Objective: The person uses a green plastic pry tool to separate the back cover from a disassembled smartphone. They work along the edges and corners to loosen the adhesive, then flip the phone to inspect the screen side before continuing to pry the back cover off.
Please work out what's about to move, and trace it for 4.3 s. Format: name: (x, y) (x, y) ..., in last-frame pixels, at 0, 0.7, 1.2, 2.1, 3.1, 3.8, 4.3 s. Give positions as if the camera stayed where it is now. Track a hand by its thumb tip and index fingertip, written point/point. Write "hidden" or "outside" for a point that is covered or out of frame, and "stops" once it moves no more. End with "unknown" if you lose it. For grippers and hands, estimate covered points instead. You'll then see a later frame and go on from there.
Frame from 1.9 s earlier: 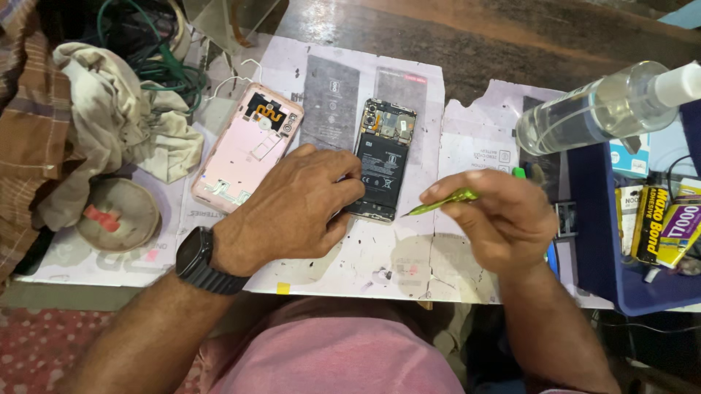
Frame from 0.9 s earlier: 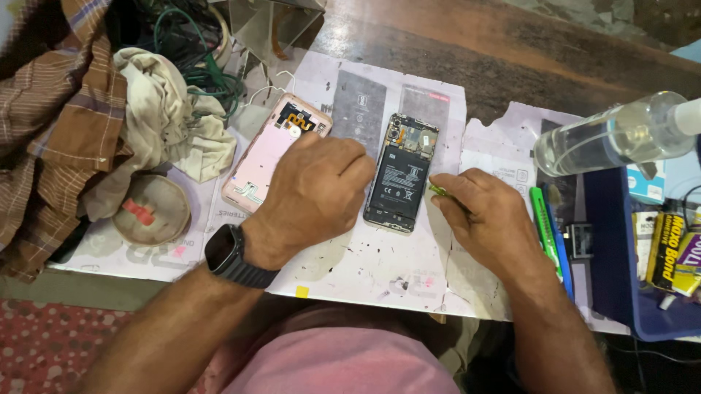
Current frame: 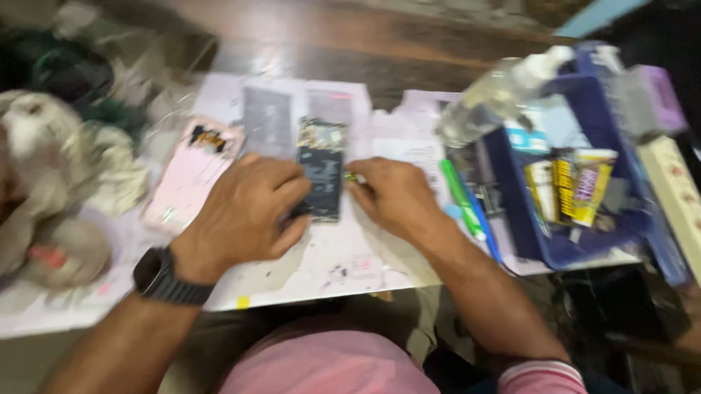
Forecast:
yellow-green precision screwdriver: (354, 177) (381, 194) (381, 194) (381, 194) (381, 194) (381, 194) (389, 173)
green utility knife: (462, 199) (434, 178) (418, 205) (388, 229) (396, 225) (392, 199) (394, 168)
left hand: (305, 221)/(303, 192) (304, 232)/(302, 212) (310, 221)/(309, 205) (314, 220)/(313, 205) (309, 224)/(311, 204) (298, 225)/(301, 190) (299, 219)/(308, 188)
right hand: (349, 186)/(349, 169) (438, 192)/(444, 178) (414, 218)/(415, 204) (402, 259)/(395, 228) (400, 240)/(404, 218) (402, 273)/(401, 188) (398, 185)/(397, 161)

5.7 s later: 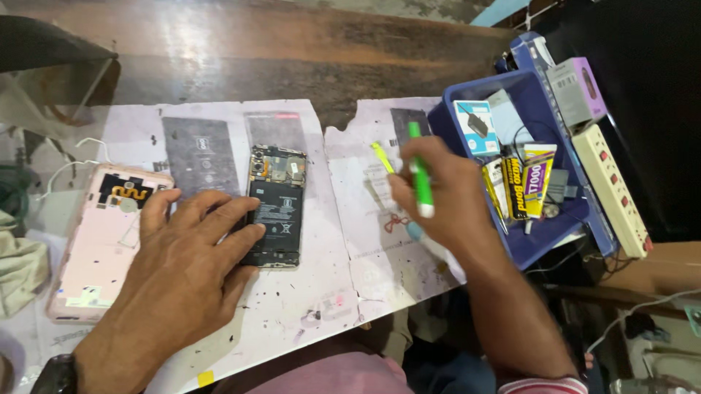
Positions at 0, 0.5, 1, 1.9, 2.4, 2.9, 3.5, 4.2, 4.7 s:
yellow-green precision screwdriver: (386, 163) (378, 217) stops
green utility knife: (419, 170) (446, 223) (353, 244) (354, 222) (352, 222) (345, 216) stops
left hand: (249, 272)/(256, 233) (252, 272)/(261, 229) (253, 274)/(250, 271) (254, 272)/(255, 265) (255, 272)/(255, 266) (259, 275)/(260, 264) (258, 271)/(260, 265) (259, 271)/(267, 258) (257, 272)/(268, 251)
right hand: (393, 179)/(405, 156) (416, 215)/(432, 199) (331, 259)/(321, 246) (336, 235)/(331, 225) (335, 233)/(327, 226) (327, 227)/(322, 221) (327, 226)/(321, 221) (324, 226)/(317, 221) (319, 227)/(315, 222)

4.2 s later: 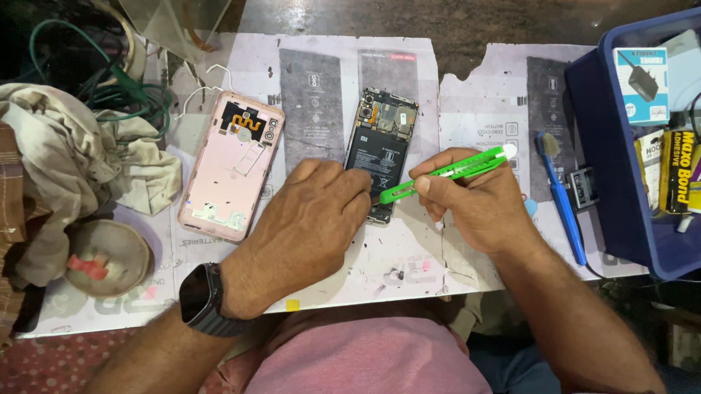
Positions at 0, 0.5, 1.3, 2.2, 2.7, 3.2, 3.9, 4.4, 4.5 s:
green utility knife: (447, 174) (456, 174) (476, 177) (481, 214) (489, 215) (476, 216) (540, 197) (491, 217) (491, 217)
small black speaker module: (379, 212) (379, 212) (380, 212) (394, 221) (390, 214) (376, 203) (359, 182) stops
left hand: (353, 217)/(363, 206) (351, 218)/(364, 200) (361, 223)/(365, 213) (376, 234)/(368, 227) (366, 231)/(366, 220) (349, 209)/(347, 211) (342, 205)/(345, 207) stops
right hand: (422, 184)/(416, 177) (418, 184)/(413, 178) (433, 181)/(426, 170) (408, 238)/(434, 191) (418, 233)/(452, 188) (472, 209)/(471, 188) (539, 202)/(508, 185) (457, 210)/(469, 185) (457, 207)/(468, 183)

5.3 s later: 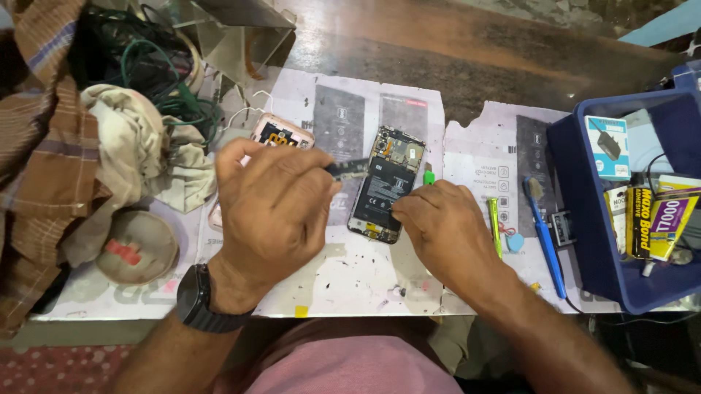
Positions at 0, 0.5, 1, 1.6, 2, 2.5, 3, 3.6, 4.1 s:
small black speaker module: (347, 167) (262, 166) (264, 186) (256, 174) (252, 167) (245, 165) (238, 164) (255, 161) (252, 161)
left hand: (337, 182)/(328, 183) (252, 184)/(235, 178) (252, 209)/(249, 207) (245, 192)/(230, 191) (241, 185)/(226, 186) (231, 188)/(215, 187) (226, 188)/(207, 185) (246, 187)/(240, 188) (249, 182)/(239, 188)
right hand: (399, 216)/(398, 209) (403, 219)/(410, 218) (400, 211)/(402, 210) (397, 214)/(400, 207) (401, 210)/(411, 213) (403, 213)/(411, 208) (322, 211)/(331, 207) (337, 198)/(330, 200) (415, 231)/(414, 215)

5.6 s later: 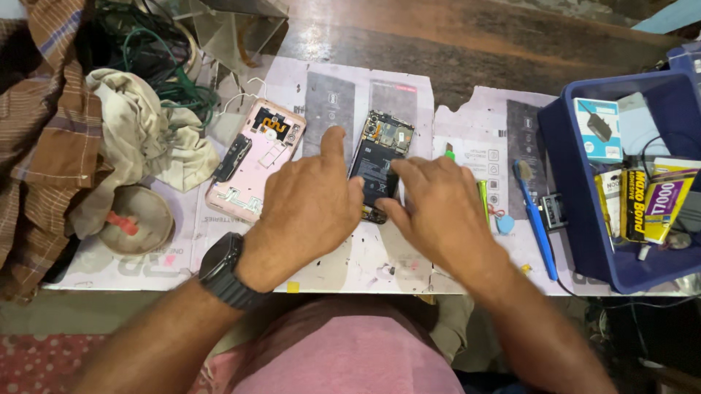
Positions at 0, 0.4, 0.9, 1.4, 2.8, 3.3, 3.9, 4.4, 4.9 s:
green utility knife: (449, 155) (449, 155) (449, 155) (449, 155) (449, 155) (434, 177) (456, 198) (424, 243) (438, 227)
opened smartphone with exposed battery: (379, 165) (377, 163) (379, 174) (379, 170) (383, 166) (381, 167) (372, 169) (375, 146) (376, 146)
left hand: (357, 185)/(332, 133) (370, 173)/(336, 134) (392, 189)/(362, 170) (379, 200)/(349, 162) (358, 125)/(411, 143) (367, 127)/(405, 152) (358, 128)/(400, 154) (373, 148)/(397, 125) (370, 142)/(395, 128)
right hand: (385, 205)/(397, 163) (384, 202)/(391, 168) (388, 205)/(389, 176) (392, 185)/(406, 155) (429, 213)/(440, 199) (424, 199)/(443, 184) (448, 222)/(465, 206) (431, 255)/(440, 236) (436, 238)/(446, 218)

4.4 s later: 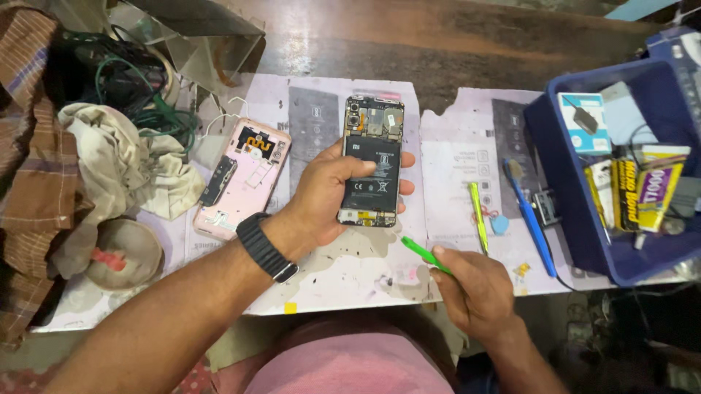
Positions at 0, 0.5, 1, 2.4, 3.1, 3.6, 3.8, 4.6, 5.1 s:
green utility knife: (427, 256) (441, 240) (453, 232) (416, 227) stops
opened smartphone with exposed battery: (371, 162) (372, 160) (369, 161) (363, 148) stops
left hand: (370, 165)/(392, 140) (367, 159)/(391, 142) (361, 159)/(385, 140) (361, 163)/(378, 129) stops
right hand: (435, 268)/(443, 249) (439, 249)/(448, 229) (449, 243)/(462, 220) (431, 245)/(431, 228) (432, 245)/(431, 228) (434, 241)/(431, 229) (435, 241)/(430, 229) (436, 240)/(429, 227) (435, 246)/(434, 227)

